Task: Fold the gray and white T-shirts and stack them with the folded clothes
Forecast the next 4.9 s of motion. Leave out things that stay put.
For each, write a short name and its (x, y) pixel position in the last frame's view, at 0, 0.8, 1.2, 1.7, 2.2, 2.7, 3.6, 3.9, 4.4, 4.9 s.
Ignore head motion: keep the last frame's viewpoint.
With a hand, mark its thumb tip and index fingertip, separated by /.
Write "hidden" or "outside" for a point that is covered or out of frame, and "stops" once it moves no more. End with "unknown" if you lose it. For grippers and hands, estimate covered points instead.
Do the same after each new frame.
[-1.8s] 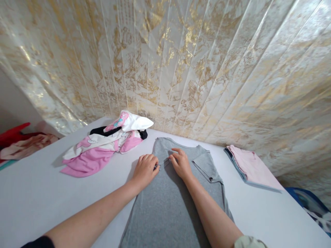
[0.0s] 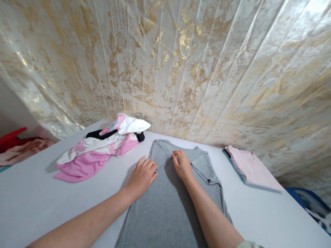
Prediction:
gray T-shirt: (173, 193) (172, 194) (172, 193) (169, 195) (171, 196) (170, 197) (170, 197) (170, 197) (170, 205) (175, 206)
left hand: (155, 173)/(158, 170) (154, 166)/(156, 168) (165, 155)/(164, 148) (167, 156)/(162, 147) (164, 147)/(161, 147) (166, 151)/(160, 143) (163, 148)/(159, 139) (158, 172)/(160, 162) (209, 198)/(211, 196) (224, 208)/(223, 193)
right hand: (173, 156)/(169, 156) (175, 156)/(171, 155) (175, 158)/(173, 154) (198, 153)/(199, 153) (198, 160)/(203, 155) (199, 158)/(203, 154) (224, 198)/(228, 186) (233, 221)/(230, 213) outside outside

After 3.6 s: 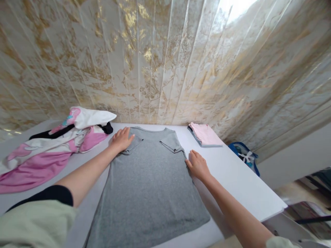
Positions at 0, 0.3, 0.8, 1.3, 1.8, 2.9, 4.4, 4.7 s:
gray T-shirt: (149, 176) (149, 176) (146, 180) (149, 177) (150, 177) (148, 172) (155, 171) (154, 171)
left hand: (133, 135)/(128, 129) (129, 156)/(131, 148) (172, 161)/(174, 160) (185, 166)/(185, 157) (153, 172)/(154, 165) (109, 170)/(107, 172) (139, 175)/(147, 163) (140, 182)/(148, 168)
right hand: (186, 160)/(189, 152) (191, 172)/(189, 168) (196, 185)/(195, 186) (204, 194)/(205, 198) (191, 182)/(190, 174) (120, 144)/(121, 143) (142, 138)/(143, 136) (141, 140)/(142, 135)

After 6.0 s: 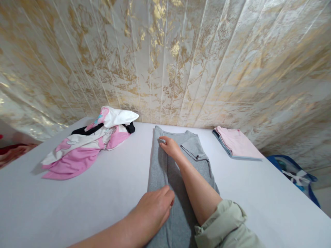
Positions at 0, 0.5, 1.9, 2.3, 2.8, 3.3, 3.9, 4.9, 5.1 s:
left hand: (165, 206)/(171, 207) (169, 202)/(173, 199) (156, 143)/(156, 138) (155, 134)/(157, 133) (164, 137)/(161, 137) (162, 141)/(163, 140) (181, 155)/(181, 153) (218, 200)/(220, 197) (219, 199)/(221, 196)
right hand: (162, 144)/(159, 138) (163, 144)/(164, 137) (162, 144)/(162, 137) (163, 143)/(164, 136) (164, 141)/(165, 133) (166, 142)/(167, 136) (211, 153)/(210, 154) (196, 141)/(198, 143) (197, 140)/(198, 140)

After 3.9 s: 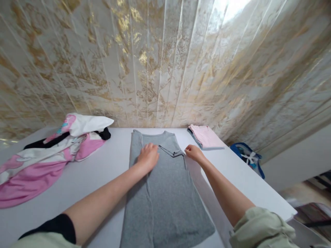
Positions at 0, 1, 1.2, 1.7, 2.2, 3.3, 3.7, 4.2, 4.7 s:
gray T-shirt: (161, 178) (159, 175) (159, 175) (154, 174) (153, 173) (150, 176) (152, 179) (151, 181) (151, 184)
left hand: (157, 155)/(158, 152) (191, 187)/(193, 184) (191, 186)/(193, 183) (175, 187)/(177, 186) (162, 195)/(165, 194) (162, 195)/(165, 196) (156, 168)/(162, 163) (157, 158)/(160, 154) (157, 175)/(166, 177)
right hand: (185, 149)/(185, 150) (174, 140)/(176, 141) (173, 139)/(175, 138) (164, 138)/(164, 135) (165, 137)/(164, 137) (166, 149)/(166, 151) (181, 203)/(181, 201) (176, 234)/(170, 231) (189, 239)/(176, 232)

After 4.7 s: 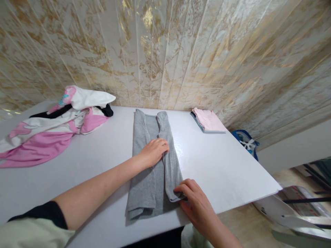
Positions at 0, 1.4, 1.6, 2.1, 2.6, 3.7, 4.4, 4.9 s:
gray T-shirt: (154, 157) (155, 155) (155, 155) (155, 155) (156, 156) (156, 157) (154, 143) (152, 137)
left hand: (159, 151)/(167, 153) (169, 192)/(176, 194) (172, 197)/(175, 198) (174, 199)/(174, 199) (144, 188)/(143, 189) (155, 205)/(155, 201) (147, 141)/(145, 131) (144, 139)/(144, 133)
right hand: (186, 200)/(175, 194) (189, 200)/(185, 194) (191, 198)/(188, 198) (192, 202)/(193, 206) (193, 199)/(187, 194) (163, 214)/(158, 196) (159, 138)/(162, 129) (162, 136)/(161, 129)

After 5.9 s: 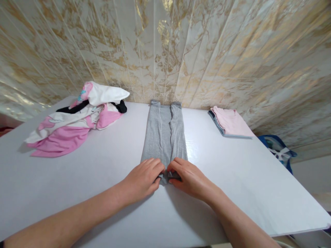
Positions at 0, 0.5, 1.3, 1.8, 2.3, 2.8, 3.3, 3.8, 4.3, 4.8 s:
left hand: (157, 178)/(162, 177) (161, 174)/(162, 176) (162, 172)/(162, 172) (166, 174)/(165, 176) (165, 171)/(163, 173) (166, 172)/(166, 173) (166, 172)/(167, 174) (165, 168)/(166, 169) (161, 163)/(163, 165) (162, 162)/(164, 164)
right hand: (172, 179)/(170, 174) (173, 173)/(169, 173) (167, 172)/(165, 168) (172, 163)/(167, 162) (170, 165)/(164, 162) (171, 157)/(166, 156) (171, 164)/(166, 163) (170, 166)/(164, 163) (178, 165)/(169, 163) (169, 168)/(170, 165)

